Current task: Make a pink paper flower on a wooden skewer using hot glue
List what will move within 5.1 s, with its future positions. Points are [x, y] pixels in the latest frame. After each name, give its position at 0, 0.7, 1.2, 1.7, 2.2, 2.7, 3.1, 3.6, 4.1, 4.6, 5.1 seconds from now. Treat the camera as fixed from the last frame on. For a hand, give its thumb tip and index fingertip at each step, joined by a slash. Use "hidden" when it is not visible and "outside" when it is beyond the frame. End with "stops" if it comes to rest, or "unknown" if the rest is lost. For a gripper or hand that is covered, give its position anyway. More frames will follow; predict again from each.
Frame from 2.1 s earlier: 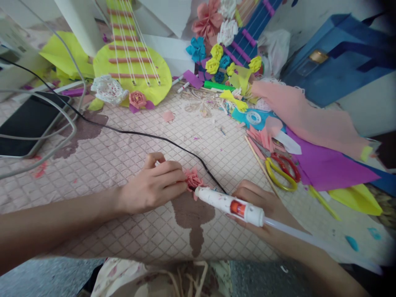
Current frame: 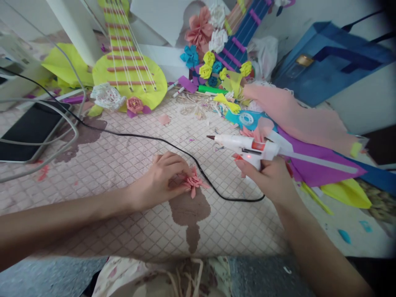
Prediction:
white hot glue gun: [251, 149] [239, 128] [218, 120] [221, 121] stops
right hand: [238, 162]/[239, 161] [231, 140]/[231, 147] [215, 128]/[216, 126] [222, 140]/[228, 124] [201, 184]/[205, 172] [201, 185]/[200, 173] stops

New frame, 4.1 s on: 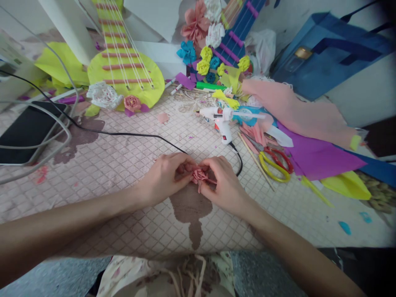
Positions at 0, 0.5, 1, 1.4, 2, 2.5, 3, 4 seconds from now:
small pink paper flower: [199, 174] [199, 175] [200, 175] [199, 175] [199, 175] [192, 174] [188, 171] [188, 171]
left hand: [191, 175]/[194, 170] [192, 177]/[195, 171] [190, 176]/[195, 172] [190, 174]/[195, 170] [187, 175]/[194, 170] [183, 170]/[189, 163] [166, 149]/[169, 150] [161, 152]/[167, 155]
right hand: [204, 182]/[201, 171] [204, 181]/[200, 170] [204, 181]/[201, 171] [203, 181]/[200, 171] [198, 182]/[200, 169] [222, 167]/[219, 156] [230, 169]/[227, 167] [228, 163]/[224, 166]

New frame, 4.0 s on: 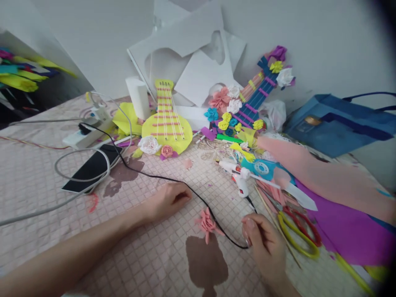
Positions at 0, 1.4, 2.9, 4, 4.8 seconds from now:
small pink paper flower: [207, 223] [208, 223] [195, 206] stops
wooden skewer: [277, 224] [277, 224] [278, 225] [227, 227] [213, 230]
left hand: [186, 198]/[190, 202] [199, 222]/[198, 219] [187, 197]/[189, 195] [182, 210]/[183, 212] [183, 221]/[187, 212]
right hand: [247, 224]/[242, 225] [235, 241]/[232, 238] [275, 216]/[276, 218] [238, 230]/[229, 227] [221, 232]/[216, 233]

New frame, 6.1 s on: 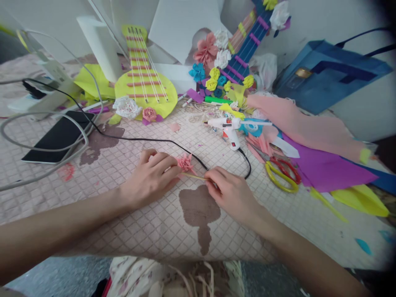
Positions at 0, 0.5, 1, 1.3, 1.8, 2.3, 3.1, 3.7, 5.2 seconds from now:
wooden skewer: [203, 178] [203, 179] [203, 179] [203, 179] [203, 179] [203, 179] [193, 178] [186, 177] [229, 185]
right hand: [210, 182]/[205, 183] [210, 182]/[206, 183] [211, 183]/[206, 183] [210, 183]/[206, 183] [211, 182]/[206, 183] [209, 182]/[204, 182] [187, 179]/[188, 176] [191, 178]/[189, 179] [192, 179]/[190, 179]

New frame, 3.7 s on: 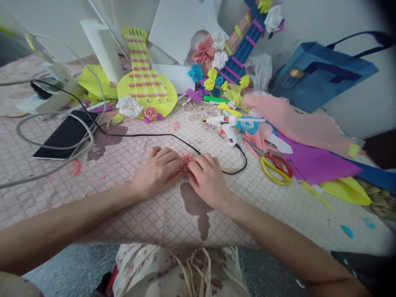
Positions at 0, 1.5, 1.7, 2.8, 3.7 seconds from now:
wooden skewer: [186, 171] [226, 177] [227, 179] [228, 180] [229, 182]

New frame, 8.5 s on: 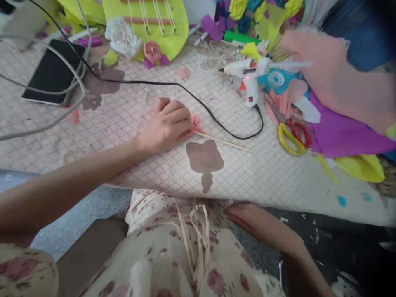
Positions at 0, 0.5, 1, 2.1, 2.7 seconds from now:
wooden skewer: [224, 142] [225, 140] [228, 144] [238, 143] [207, 139]

